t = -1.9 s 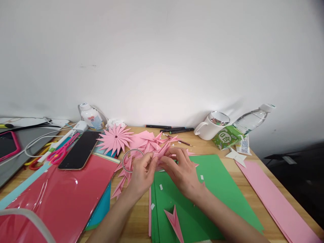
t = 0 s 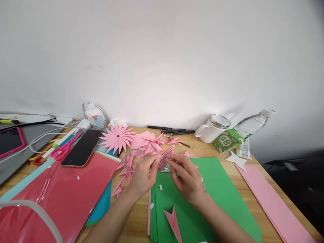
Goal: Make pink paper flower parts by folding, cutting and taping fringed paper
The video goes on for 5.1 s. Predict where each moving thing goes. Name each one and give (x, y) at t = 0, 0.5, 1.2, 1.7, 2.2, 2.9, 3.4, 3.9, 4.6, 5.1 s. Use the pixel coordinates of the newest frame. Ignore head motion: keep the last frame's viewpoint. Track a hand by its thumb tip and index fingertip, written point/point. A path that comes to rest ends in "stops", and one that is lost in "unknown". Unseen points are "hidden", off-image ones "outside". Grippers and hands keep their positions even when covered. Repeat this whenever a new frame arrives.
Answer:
pink folded paper fan: (165, 157) (163, 158) (164, 157) (164, 158) (164, 162) (164, 163) (162, 164) (162, 164) stops
left hand: (160, 159)/(158, 170) (159, 158)/(156, 170) (159, 160)/(160, 168) (159, 161)/(158, 171) (160, 162)/(159, 171) (161, 163)/(164, 169) (161, 163)/(164, 169) (160, 163)/(161, 172) (161, 160)/(154, 171) (161, 161)/(154, 172)
right hand: (173, 167)/(165, 160) (172, 173)/(160, 160) (168, 164)/(162, 164) (166, 163)/(164, 166) (169, 163)/(166, 165) (171, 163)/(168, 170) (171, 162)/(169, 170) (169, 163)/(169, 171) (170, 162)/(167, 169) (167, 164)/(166, 168)

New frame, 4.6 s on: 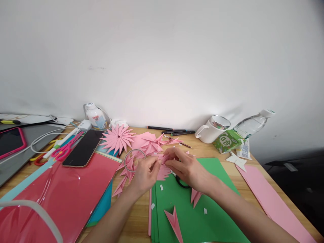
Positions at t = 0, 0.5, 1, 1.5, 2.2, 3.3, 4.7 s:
right hand: (171, 162)/(168, 169) (168, 164)/(167, 168) (172, 160)/(170, 165) (170, 161)/(165, 163) (169, 160)/(165, 164) (172, 159)/(166, 163) (170, 164)/(170, 161)

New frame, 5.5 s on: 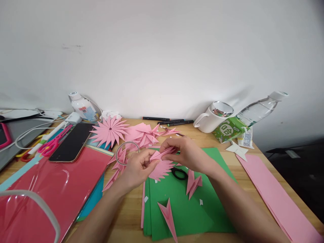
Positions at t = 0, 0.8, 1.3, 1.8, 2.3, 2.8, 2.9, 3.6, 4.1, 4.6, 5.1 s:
pink folded paper fan: (161, 163) (160, 163) (161, 164) (160, 164) (161, 164) (161, 164) (160, 165) (158, 159) stops
left hand: (158, 159)/(156, 160) (159, 159)/(159, 153) (157, 158)/(158, 161) (156, 157)/(159, 157) (157, 158)/(159, 158) (156, 159)/(161, 159) (156, 160)/(161, 159) (152, 156)/(157, 156) (151, 156)/(158, 151) (152, 157)/(157, 154) (153, 157)/(155, 156)
right hand: (163, 157)/(162, 156) (166, 158)/(163, 155) (168, 157)/(168, 155) (164, 155)/(163, 157) (163, 158)/(163, 158) (164, 159)/(165, 159) (166, 159)/(165, 160) (164, 150)/(162, 154) (163, 149)/(162, 157) (160, 152)/(160, 158) (162, 152)/(162, 161)

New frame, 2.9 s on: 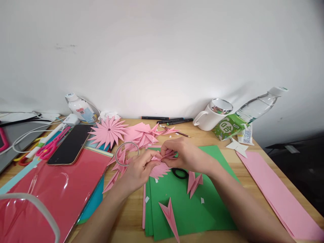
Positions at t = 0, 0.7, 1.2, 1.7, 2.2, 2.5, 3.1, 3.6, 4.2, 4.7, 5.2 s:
pink folded paper fan: (160, 165) (158, 160) (157, 157) (156, 158) (156, 159) (157, 158) (155, 159) (154, 159) (153, 153) (152, 155) (149, 147)
left hand: (156, 160)/(161, 159) (152, 156)/(156, 156) (151, 157)/(157, 151) (152, 157)/(157, 154) (152, 157)/(155, 156) (152, 157)/(153, 155) (152, 157)/(155, 156) (152, 157)/(154, 156) (147, 150)/(146, 148) (149, 151)/(147, 149) (142, 145)/(140, 133)
right hand: (166, 158)/(165, 160) (163, 150)/(162, 154) (162, 149)/(162, 157) (159, 152)/(160, 159) (162, 152)/(161, 161) (164, 150)/(162, 159) (161, 153)/(162, 160) (160, 152)/(160, 159) (164, 165)/(160, 163) (157, 148)/(154, 151) (153, 146)/(153, 130)

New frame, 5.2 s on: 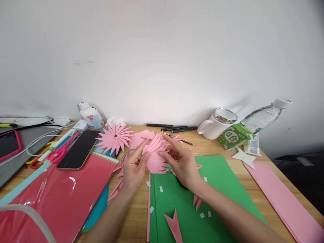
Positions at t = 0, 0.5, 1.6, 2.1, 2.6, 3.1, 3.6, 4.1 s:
pink folded paper fan: (156, 154) (158, 156) (159, 158) (159, 159) (162, 161) (160, 158) (160, 157) (160, 154)
left hand: (150, 151)/(147, 140) (151, 154)/(154, 144) (151, 154)/(157, 150) (151, 154)/(159, 152) (155, 157)/(161, 155) (155, 154)/(156, 148) (158, 155)/(157, 145) (156, 153)/(156, 156)
right hand: (160, 154)/(160, 137) (161, 152)/(161, 138) (164, 146)/(163, 143) (164, 147)/(164, 145) (157, 159)/(167, 145) (163, 153)/(164, 141) stops

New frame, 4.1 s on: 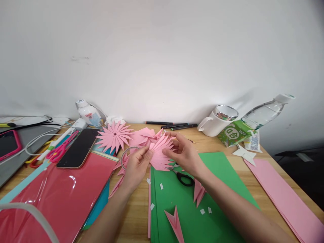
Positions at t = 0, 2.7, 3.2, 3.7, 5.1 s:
pink folded paper fan: (160, 152) (124, 144) (122, 143) hidden (121, 142)
thin white tape roll: (131, 158) (138, 156) (148, 142) (142, 162) (139, 156)
left hand: (156, 151)/(156, 154) (118, 142)/(123, 157) (109, 145)/(116, 153) unknown
right hand: (164, 151)/(163, 137) (141, 167)/(142, 164) (159, 144)/(156, 144) (149, 152)/(152, 150) (185, 174)/(170, 171)

